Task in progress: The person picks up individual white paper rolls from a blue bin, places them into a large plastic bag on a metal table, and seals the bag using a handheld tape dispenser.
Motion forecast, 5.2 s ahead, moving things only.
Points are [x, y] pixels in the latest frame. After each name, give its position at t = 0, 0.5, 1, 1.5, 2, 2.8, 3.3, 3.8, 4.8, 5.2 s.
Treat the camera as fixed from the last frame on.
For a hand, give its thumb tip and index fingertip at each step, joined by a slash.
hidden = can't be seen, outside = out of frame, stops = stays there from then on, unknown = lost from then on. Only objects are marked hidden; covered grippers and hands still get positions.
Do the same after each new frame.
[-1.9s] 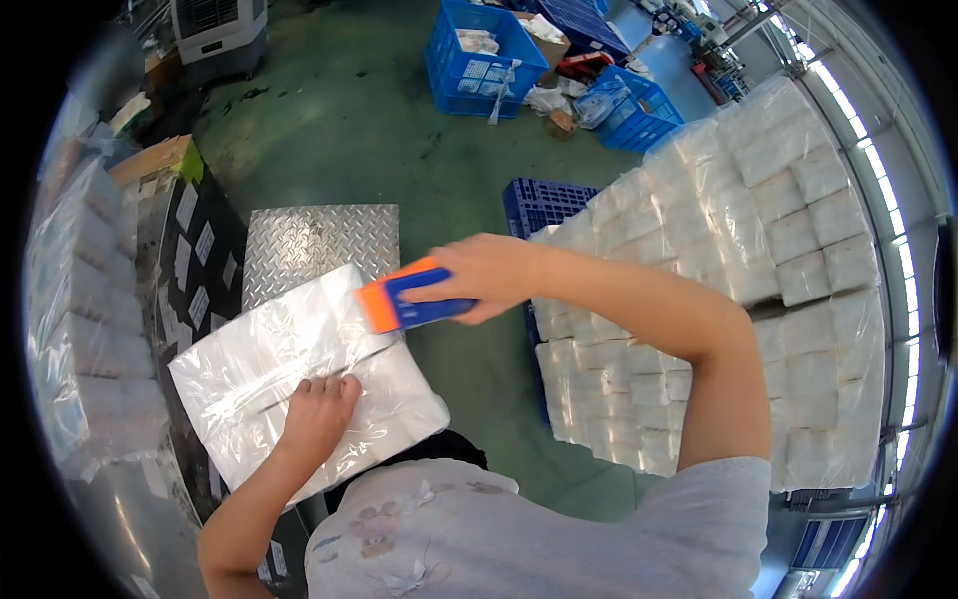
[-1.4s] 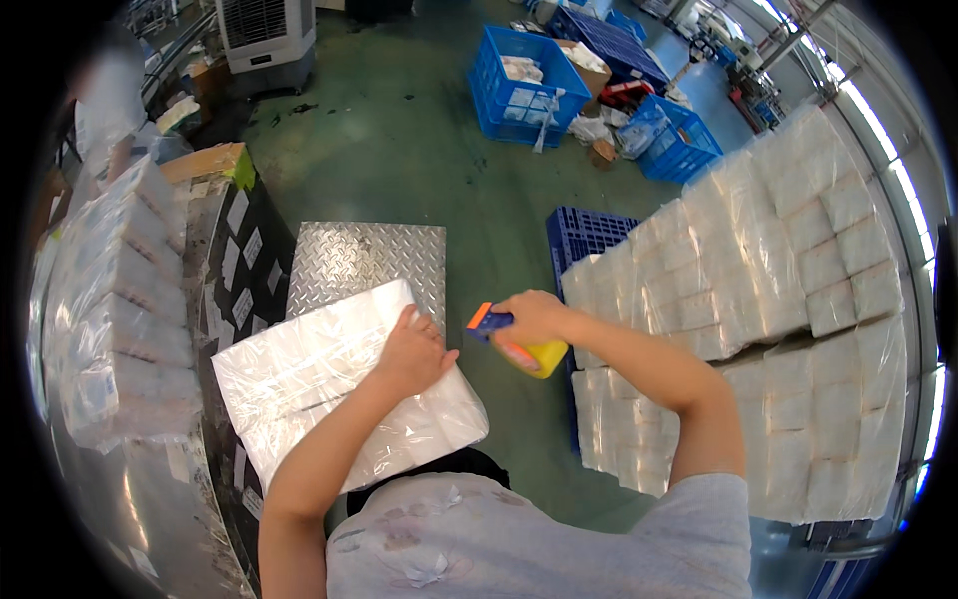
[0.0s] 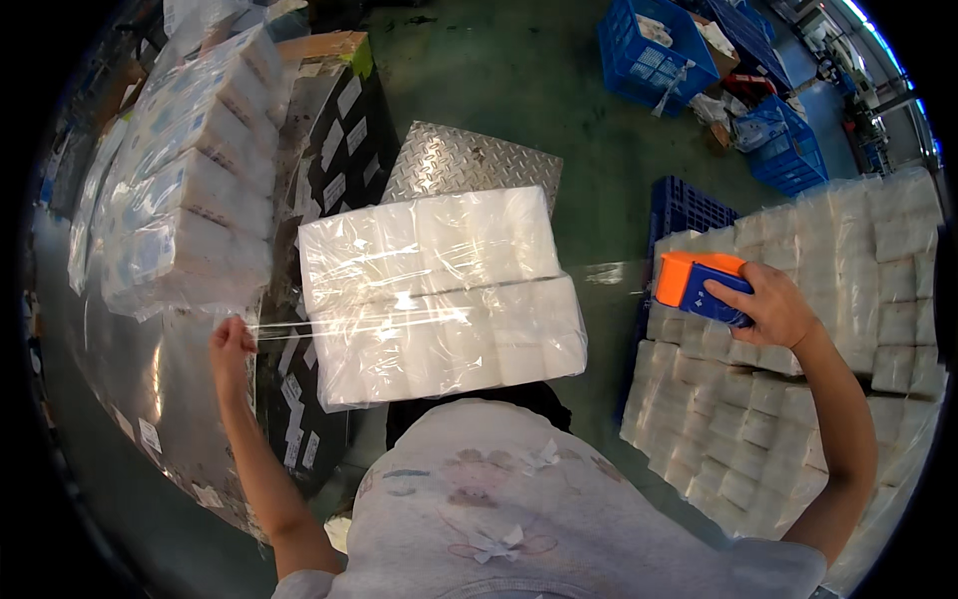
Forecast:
blue and orange tape dispenser: [700, 288] [618, 319] [665, 290] [317, 258] [219, 401] [217, 442] stops
plastic-bagged bundle of paper rolls: [440, 297] [440, 297] [440, 297] [440, 297] [440, 297] [446, 292] [473, 315] [491, 332] [581, 251] [629, 133]
left hand: [240, 312]/[248, 328] [323, 337]/[330, 329] [335, 327]/[349, 331] [304, 344]/[313, 312] [223, 408]/[201, 405] [321, 310]/[347, 302] [376, 405]/[393, 386] [438, 371]/[457, 360] [511, 194]/[518, 199] [576, 109]/[581, 120]
right hand: [734, 332]/[706, 291] [610, 318]/[603, 289] [626, 290]/[632, 276] [363, 303]/[316, 245] [292, 395]/[269, 381] [555, 290]/[576, 277] [534, 237]/[552, 200] [487, 190]/[497, 174] [651, 136]/[638, 156] [719, 83]/[704, 89]

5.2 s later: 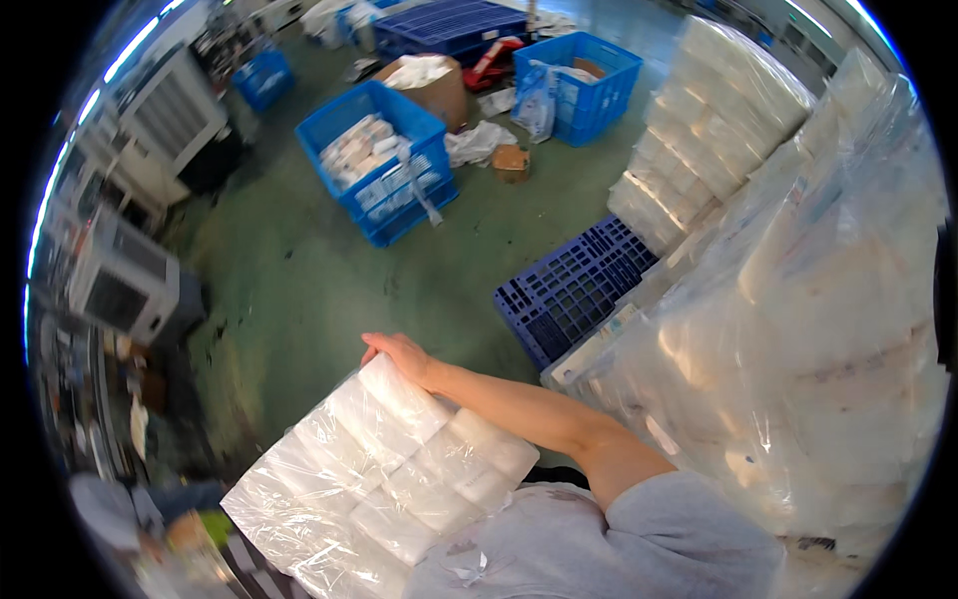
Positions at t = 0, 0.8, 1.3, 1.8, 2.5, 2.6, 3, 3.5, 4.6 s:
plastic-bagged bundle of paper rolls: [374, 482] [487, 189] [605, 204] [546, 382] stops
left hand: [328, 494]/[343, 482] [381, 216]/[394, 223] [524, 154]/[530, 164] [553, 193]/[548, 196] [523, 249]/[521, 246] [526, 281]/[525, 278] [544, 377]/[542, 373] [565, 485]/[564, 482] [539, 593]/[547, 588]
right hand: [366, 334]/[365, 366] [610, 203]/[591, 200] [653, 276]/[647, 272] [492, 291]/[489, 297] [425, 331]/[426, 339] [414, 344]/[415, 350] [416, 392]/[419, 395] [337, 491]/[336, 491] [227, 594]/[229, 588]

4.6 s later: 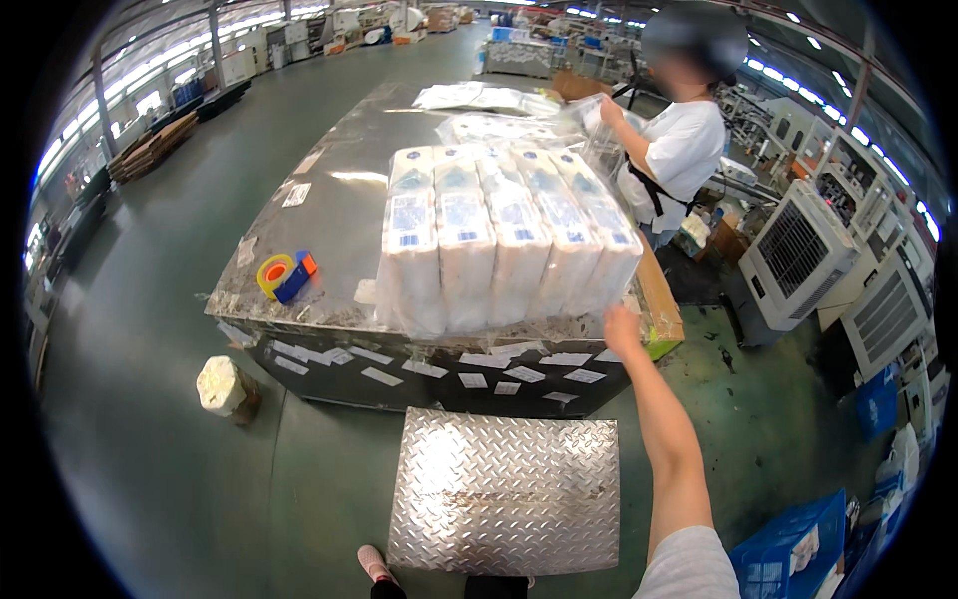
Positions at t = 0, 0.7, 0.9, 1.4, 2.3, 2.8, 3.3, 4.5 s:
plastic-bagged bundle of paper rolls: [506, 232] [445, 255] [433, 247] [434, 278] [335, 337] [303, 408] [400, 499] [408, 430]
left hand: outside [414, 432]/[408, 398] [427, 375]/[425, 372] [322, 356]/[328, 360] [250, 298]/[254, 300] [315, 323]/[311, 323] [409, 375]/[412, 376] [360, 359]/[363, 340]
right hand: [604, 310]/[606, 316] [437, 365]/[446, 374] [377, 356]/[391, 364] [562, 398]/[610, 387] [292, 572]/[282, 569] outside outside outside

